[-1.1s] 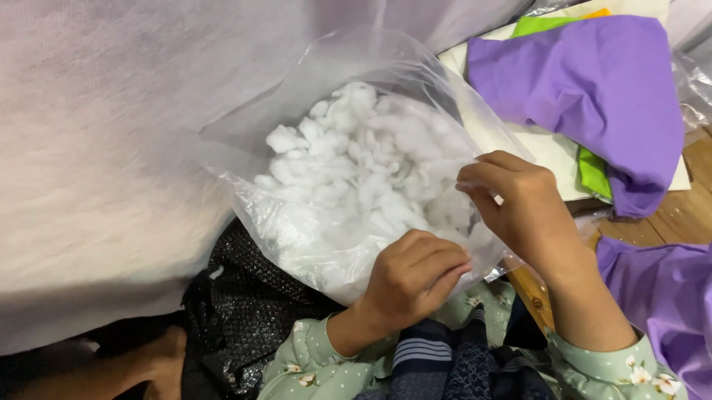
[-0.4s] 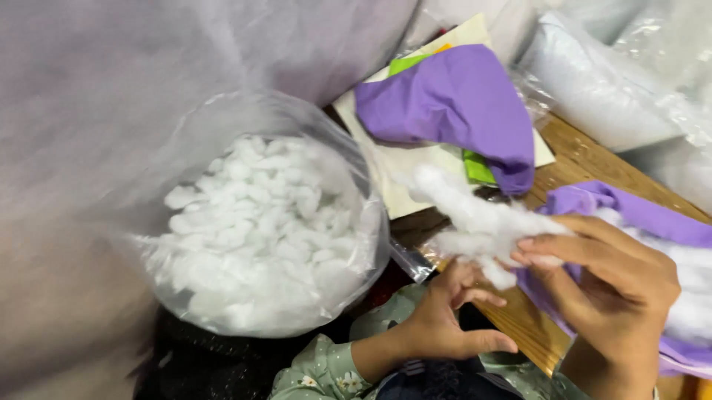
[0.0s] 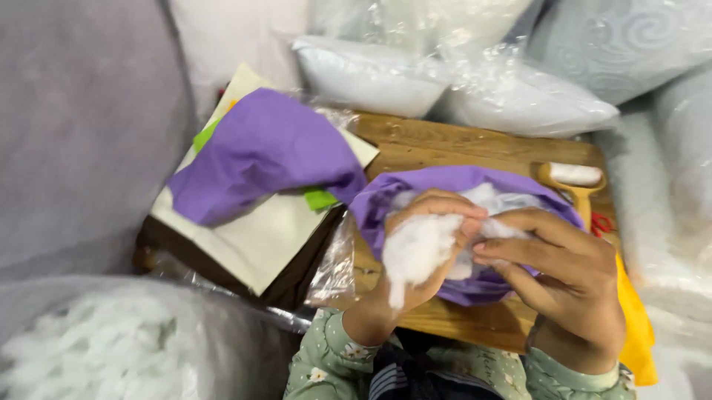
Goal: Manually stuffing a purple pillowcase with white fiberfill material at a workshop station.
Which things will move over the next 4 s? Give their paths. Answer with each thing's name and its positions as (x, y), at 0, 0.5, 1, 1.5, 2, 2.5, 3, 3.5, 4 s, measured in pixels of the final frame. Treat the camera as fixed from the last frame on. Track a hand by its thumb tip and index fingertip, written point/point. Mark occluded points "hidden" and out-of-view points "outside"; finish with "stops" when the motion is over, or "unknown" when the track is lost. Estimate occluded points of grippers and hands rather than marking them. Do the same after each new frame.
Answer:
clump of white fiberfill: (425, 247) (447, 227) (436, 226) (473, 248) (485, 255) (404, 249) (437, 232) (486, 239) (403, 202)
left hand: (477, 232)/(474, 211) (504, 211)/(496, 193) (475, 192)/(477, 185) (505, 226)/(506, 190) (506, 219)/(504, 217) (458, 200)/(440, 195) (463, 207)/(449, 194) (493, 224)/(492, 214) (461, 178)/(431, 143)
right hand: (493, 255)/(482, 252) (527, 216)/(532, 196) (533, 220)/(528, 212) (563, 245)/(576, 230) (549, 219)/(546, 227) (554, 261)/(568, 258) (521, 256)/(519, 245) (512, 210)/(506, 210) (528, 220)/(530, 210)

